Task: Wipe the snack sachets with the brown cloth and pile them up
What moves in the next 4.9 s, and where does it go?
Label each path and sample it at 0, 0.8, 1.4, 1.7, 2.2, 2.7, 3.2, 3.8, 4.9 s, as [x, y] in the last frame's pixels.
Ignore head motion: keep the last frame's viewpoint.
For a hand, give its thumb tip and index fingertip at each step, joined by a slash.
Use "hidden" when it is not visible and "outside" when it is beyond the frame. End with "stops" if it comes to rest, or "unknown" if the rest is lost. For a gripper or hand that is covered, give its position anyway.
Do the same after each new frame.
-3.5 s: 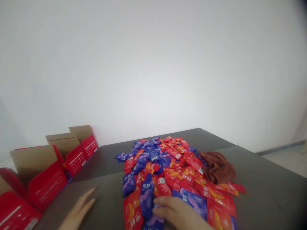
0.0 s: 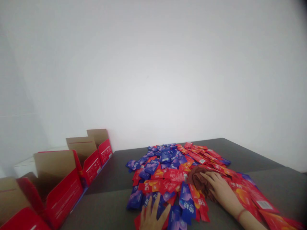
brown cloth: [201, 179] [179, 192] [191, 200] [198, 204] [210, 212] [217, 224] outside outside outside
blue snack sachet: [135, 200] [135, 200] [135, 200] [135, 200] [139, 194] outside outside outside [202, 229]
heap of red and blue snack sachets: [182, 179] [193, 171] [185, 169] [185, 168] [186, 171] stops
left hand: [166, 226]/[169, 206] [173, 183]/[173, 172] [176, 219]/[170, 191] [183, 199]/[174, 183] [147, 209]/[141, 193] outside outside outside outside/[194, 223]
right hand: [208, 184]/[201, 175] [186, 198]/[179, 186] unknown

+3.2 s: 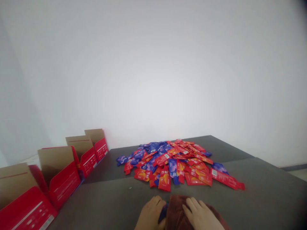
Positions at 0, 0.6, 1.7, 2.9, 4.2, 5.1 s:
brown cloth: [185, 213] [217, 210] [212, 203] [211, 203] [215, 203] [199, 204]
blue snack sachet: [164, 213] [175, 210] [173, 205] [171, 206] [170, 202] [170, 195]
left hand: [167, 219]/[168, 210] [165, 223]/[170, 217] [166, 227]/[170, 202] [168, 217]/[167, 199] [160, 218]/[164, 199] [159, 219]/[164, 198]
right hand: [192, 213]/[184, 206] [189, 207]/[185, 201] [181, 195]/[176, 192] [180, 191]/[179, 194] [185, 204]/[180, 207] [170, 207]/[162, 204]

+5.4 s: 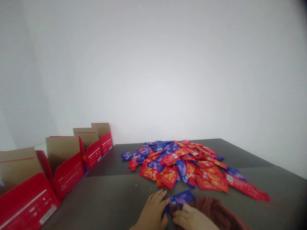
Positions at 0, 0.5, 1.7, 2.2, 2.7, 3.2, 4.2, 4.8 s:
brown cloth: [215, 211] [211, 209] [224, 207] [222, 200] [231, 208] [232, 219] [232, 214] [229, 219]
blue snack sachet: [180, 200] [179, 196] [177, 197] [175, 199] [181, 207] [174, 216] [177, 214] [174, 216]
left hand: [162, 219]/[171, 202] [164, 218]/[171, 202] [172, 222]/[172, 199] [174, 223]/[172, 200] [172, 216]/[175, 205] [165, 219]/[169, 195] [170, 229]/[174, 203] [165, 217]/[174, 201]
right hand: [179, 224]/[172, 225] [176, 215]/[166, 211] [187, 212]/[178, 202] [184, 197]/[176, 190] [200, 207]/[189, 202] [188, 214]/[177, 199] [189, 194]/[183, 191] [179, 209]/[175, 204]

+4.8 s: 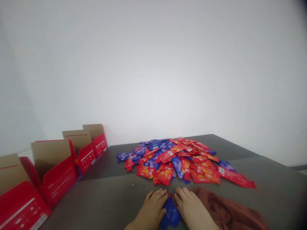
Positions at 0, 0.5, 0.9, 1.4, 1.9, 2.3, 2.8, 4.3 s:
brown cloth: [222, 208] [225, 208] [216, 211] [218, 206] [224, 206] [218, 208] [226, 203] [215, 208]
blue snack sachet: [171, 212] [174, 208] [175, 203] [170, 213] [173, 210] [168, 214] [178, 211] [173, 205]
right hand: [175, 205]/[171, 200] [184, 220]/[181, 215] [166, 225]/[165, 219] [179, 203]/[173, 199] [183, 200]/[179, 200] [173, 212]/[169, 206] [196, 202]/[186, 196] [178, 215]/[172, 213]

